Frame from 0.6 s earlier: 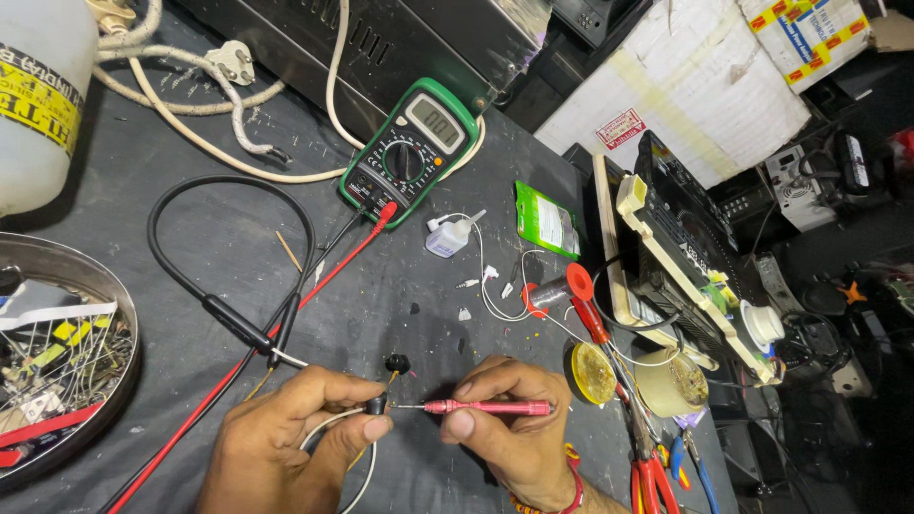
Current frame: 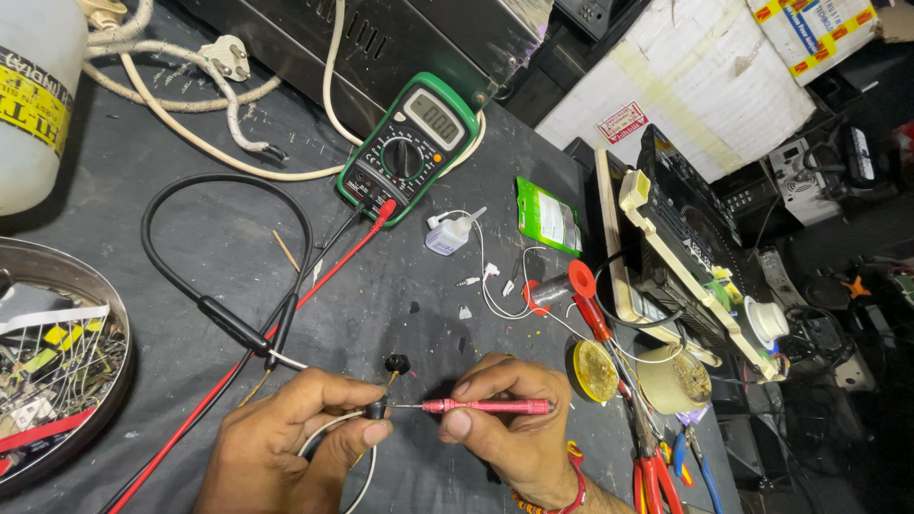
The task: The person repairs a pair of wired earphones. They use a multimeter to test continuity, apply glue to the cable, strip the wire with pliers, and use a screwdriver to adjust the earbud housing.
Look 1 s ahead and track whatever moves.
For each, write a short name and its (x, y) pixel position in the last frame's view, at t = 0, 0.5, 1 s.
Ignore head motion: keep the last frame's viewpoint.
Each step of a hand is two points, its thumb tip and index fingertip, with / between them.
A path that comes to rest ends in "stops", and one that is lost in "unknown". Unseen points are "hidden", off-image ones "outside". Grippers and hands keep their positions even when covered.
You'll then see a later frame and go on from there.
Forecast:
pink precision screwdriver: (483, 405) (486, 403) (540, 378)
black earbud with white wire: (376, 408) (367, 405) (357, 411)
left hand: (381, 426)/(376, 398) (371, 428)/(367, 398) (349, 430)/(341, 401)
right hand: (453, 415)/(462, 400) (470, 412)/(470, 395) (518, 383)/(513, 362)

